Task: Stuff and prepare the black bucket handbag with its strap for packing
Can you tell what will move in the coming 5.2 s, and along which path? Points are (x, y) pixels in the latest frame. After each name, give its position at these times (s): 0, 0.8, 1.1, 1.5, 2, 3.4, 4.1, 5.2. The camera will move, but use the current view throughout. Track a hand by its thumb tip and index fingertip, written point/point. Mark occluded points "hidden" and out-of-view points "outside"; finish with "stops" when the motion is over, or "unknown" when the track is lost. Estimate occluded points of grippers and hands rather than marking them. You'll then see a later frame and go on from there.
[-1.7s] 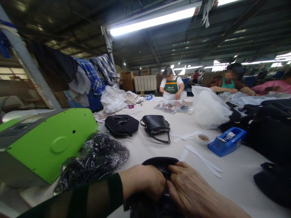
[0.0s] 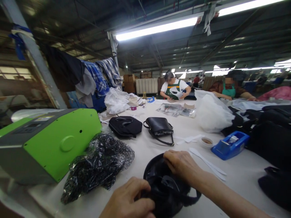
black bucket handbag with gold clasp: (166, 187) (165, 192) (164, 193) (164, 190) stops
left hand: (149, 208)/(154, 205) (163, 177)/(161, 180) (161, 173)/(161, 175) (136, 198)/(137, 192) (152, 188)/(159, 186) (156, 184)/(149, 187) (155, 182)/(153, 183) (154, 182)/(154, 183)
right hand: (168, 159)/(167, 163) (170, 164)/(166, 165) (172, 182)/(166, 183) (172, 181)/(169, 186) (171, 182)/(166, 184) (170, 180)/(168, 187) (162, 179)/(162, 183) (162, 182)/(161, 184)

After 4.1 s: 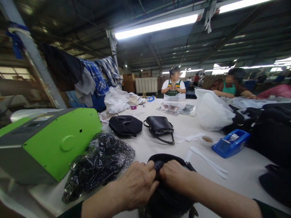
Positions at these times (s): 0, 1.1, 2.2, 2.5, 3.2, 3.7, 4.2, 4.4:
black bucket handbag with gold clasp: (168, 190) (167, 190) (169, 187) (169, 187) (170, 186) (170, 182) stops
left hand: (156, 181)/(154, 182) (155, 181)/(155, 182) (163, 208)/(161, 194) (161, 210)/(160, 197) (162, 210)/(159, 195) (167, 214)/(158, 199) (168, 213)/(159, 194) (170, 211)/(164, 200)
right hand: (163, 178)/(163, 181) (163, 181)/(162, 183) (169, 180)/(169, 185) (176, 187)/(180, 200) (174, 167)/(175, 170) (175, 154)/(177, 158) (174, 156)/(176, 160) (175, 155)/(174, 157)

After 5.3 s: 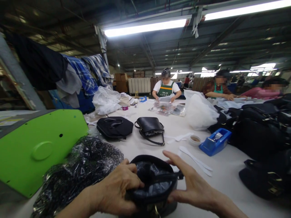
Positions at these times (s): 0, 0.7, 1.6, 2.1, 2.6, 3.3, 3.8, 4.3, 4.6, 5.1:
black bucket handbag with gold clasp: (152, 188) (151, 191) (149, 189) (150, 190) (149, 190) (149, 190) (150, 190) (150, 191) (149, 191) (146, 190)
left hand: (138, 210)/(138, 199) (139, 187)/(149, 156) (147, 186)/(156, 168) (147, 188)/(148, 179) (149, 188)/(149, 179) (145, 194)/(152, 181) (146, 193)/(152, 181) (148, 191)/(154, 181) (148, 191)/(152, 180) (148, 189)/(144, 179)
right hand: (167, 200)/(164, 153) (158, 177)/(161, 178) (172, 164)/(171, 168) (183, 178)/(174, 173) (180, 179)/(176, 184) (180, 180)/(180, 184) (183, 195)/(179, 185) (186, 180)/(184, 185) (179, 170)/(186, 186) (156, 170)/(155, 180)

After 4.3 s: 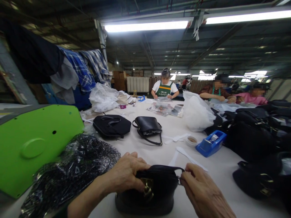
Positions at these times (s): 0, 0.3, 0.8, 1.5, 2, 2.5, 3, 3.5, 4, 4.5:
black bucket handbag with gold clasp: (147, 191) (147, 191) (144, 191) (141, 193) (139, 192) (138, 190) (136, 192) (134, 192) (135, 193) (135, 190)
left hand: (146, 191)/(152, 181) (146, 191)/(150, 180) (146, 189)/(141, 179) (139, 166)/(144, 165) (131, 168)/(139, 162) (135, 186)/(137, 165) (126, 187)/(131, 174) (128, 182)/(128, 174) (130, 171)/(128, 172) (134, 187)/(127, 173)
right hand: (184, 180)/(181, 185) (178, 170)/(185, 186) (155, 170)/(154, 180) (152, 169)/(152, 180) (149, 173)/(150, 180) (151, 168)/(151, 178) (150, 168)/(152, 176) (149, 168)/(152, 177) (149, 169)/(151, 179) (149, 166)/(151, 175)

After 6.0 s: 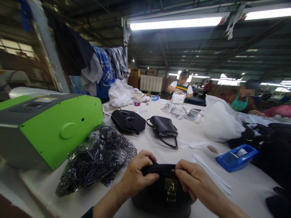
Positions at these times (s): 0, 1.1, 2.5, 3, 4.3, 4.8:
left hand: (157, 176)/(151, 173) (155, 176)/(157, 171) (158, 187)/(156, 169) (162, 190)/(160, 167) (158, 187)/(159, 168) (159, 186)/(160, 167)
right hand: (175, 168)/(178, 180) (160, 168)/(163, 177) (160, 169)/(166, 181) (154, 169)/(159, 178) (152, 168)/(150, 171) (152, 168)/(154, 165)

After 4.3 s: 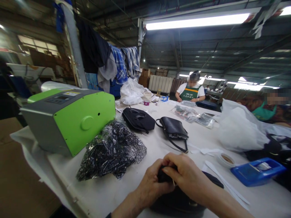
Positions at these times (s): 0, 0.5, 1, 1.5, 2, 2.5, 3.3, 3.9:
left hand: (172, 188)/(172, 169) (173, 187)/(173, 168) (168, 183)/(170, 161) (163, 176)/(169, 164) (166, 171)/(168, 164) (164, 173)/(164, 165) (164, 172)/(162, 165) (164, 172)/(160, 167)
right hand: (167, 168)/(164, 171) (168, 168)/(169, 165) (166, 165)/(166, 167) (165, 163)/(167, 168) (167, 162)/(166, 162) (173, 174)/(172, 178) (170, 167)/(165, 168) (164, 168)/(166, 174)

